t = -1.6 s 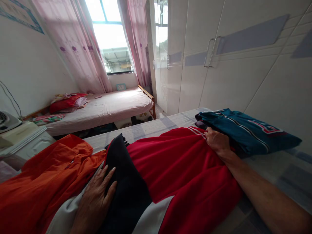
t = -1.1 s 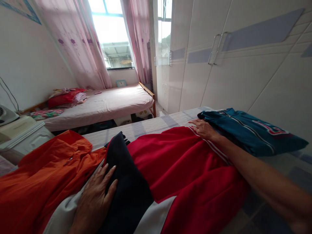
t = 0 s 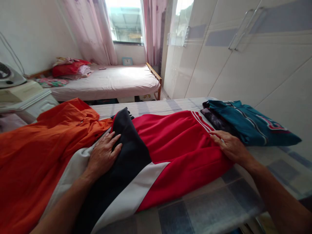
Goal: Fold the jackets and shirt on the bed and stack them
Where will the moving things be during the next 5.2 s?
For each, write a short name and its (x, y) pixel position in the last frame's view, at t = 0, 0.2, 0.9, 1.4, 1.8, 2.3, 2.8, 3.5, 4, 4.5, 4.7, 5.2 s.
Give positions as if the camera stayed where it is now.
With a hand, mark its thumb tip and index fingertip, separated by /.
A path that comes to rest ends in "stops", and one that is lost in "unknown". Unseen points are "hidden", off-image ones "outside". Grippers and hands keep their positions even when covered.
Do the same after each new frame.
red, navy and white track jacket: (156, 161) (154, 162) (153, 161) (160, 159) (162, 165) (159, 170) (164, 166) (156, 169) (155, 166) (155, 167) (156, 169) (154, 167)
left hand: (120, 144)/(120, 136) (115, 152)/(114, 141) (93, 198)/(89, 195) (71, 200)/(71, 194) (96, 195)/(92, 170) (89, 204)/(84, 179) (129, 197)/(138, 181) (129, 199)/(134, 192) (128, 200)/(132, 198) (127, 200)/(132, 189) (123, 222)/(133, 208) (119, 189)/(121, 170)
right hand: (211, 136)/(206, 134) (227, 145)/(222, 139) (242, 157)/(241, 154) (270, 143)/(268, 137) (252, 157)/(245, 154) (226, 144)/(221, 138) (126, 125)/(129, 126) (179, 157)/(176, 151) (169, 214)/(163, 192) (216, 169)/(215, 161) (228, 169)/(231, 161) (163, 151)/(167, 149)

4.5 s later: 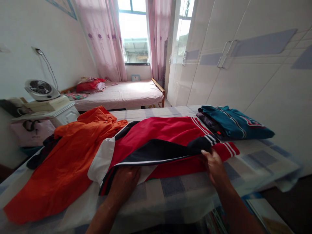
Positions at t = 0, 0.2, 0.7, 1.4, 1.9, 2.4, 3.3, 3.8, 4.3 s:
red, navy and white track jacket: (158, 148) (159, 148) (158, 149) (157, 149) (158, 149) (159, 151) (163, 146) (162, 154) (163, 156)
left hand: (139, 168)/(142, 164) (138, 175)/(144, 170) (134, 160)/(135, 149) (128, 157)/(129, 151) (127, 157)/(130, 153) (125, 131)/(127, 130) (122, 106)/(122, 104) (124, 137)/(130, 129) unknown
right hand: (201, 148)/(202, 144) (210, 148)/(214, 145) (164, 139)/(168, 140) (197, 135)/(194, 134) (200, 140)/(202, 141) (198, 127)/(197, 128) (197, 112)/(196, 112) (207, 131)/(204, 131) (202, 128)/(198, 129)

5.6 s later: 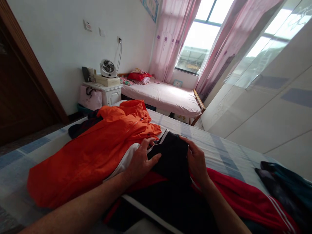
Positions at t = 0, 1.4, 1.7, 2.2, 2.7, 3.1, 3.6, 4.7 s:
red, navy and white track jacket: (175, 189) (191, 212) (193, 210) (192, 205) (200, 212) (191, 205) (191, 205) (187, 204)
left hand: (159, 153)/(156, 140) (156, 154)/(162, 146) (176, 170)/(175, 165) (185, 174)/(187, 177) (182, 205)/(183, 197) (168, 161)/(168, 158) (160, 149)/(159, 145) (170, 158)/(173, 150)
right hand: (186, 146)/(179, 139) (253, 208)/(238, 189) (266, 207)/(255, 195) (247, 194)/(250, 191) (295, 207)/(285, 197) (273, 219)/(267, 207) (277, 224)/(276, 209) (269, 207)/(266, 195)

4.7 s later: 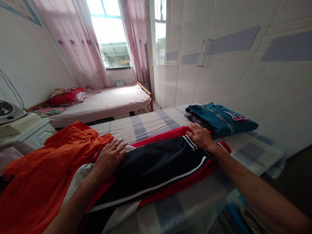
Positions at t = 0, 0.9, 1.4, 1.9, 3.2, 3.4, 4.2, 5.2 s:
red, navy and white track jacket: (151, 169) (148, 170) (148, 169) (154, 168) (154, 164) (149, 167) (187, 157) (184, 155)
left hand: (122, 152)/(125, 144) (104, 199)/(106, 182) (93, 203)/(92, 188) (65, 225)/(59, 218) unknown
right hand: (188, 131)/(187, 126) (203, 149)/(203, 150) (192, 148)/(194, 143) (194, 150)/(196, 143) (193, 147)/(194, 139) (175, 144)/(175, 132) (226, 131)/(207, 136) (227, 147)/(225, 144)

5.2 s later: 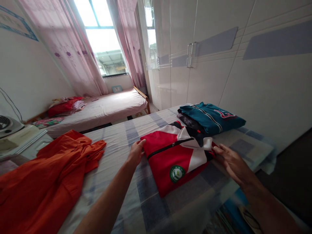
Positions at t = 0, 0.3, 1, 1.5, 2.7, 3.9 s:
red, navy and white track jacket: (173, 156) (174, 157) (144, 166) stops
left hand: (147, 139)/(147, 140) (149, 134)/(151, 135) (107, 181)/(101, 171) (133, 143)/(135, 137) (136, 139)/(132, 143) (131, 145)/(134, 139)
right hand: (214, 145)/(214, 142) (206, 144)/(214, 135) (165, 130)/(165, 123) (156, 126)/(156, 128) (155, 135)/(152, 130) (158, 141)/(152, 137)

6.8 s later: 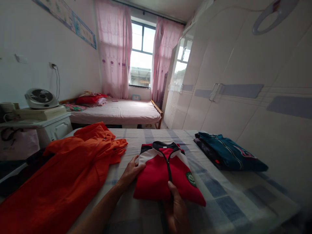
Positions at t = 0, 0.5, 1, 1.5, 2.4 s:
red, navy and white track jacket: (166, 174) (197, 153) (232, 121) (223, 128) (208, 140)
left hand: (147, 163)/(141, 154) (145, 159)/(143, 159) (148, 161)/(145, 162) stops
right hand: (170, 182)/(164, 174) (211, 146)/(210, 143) (242, 131)/(243, 127) unknown

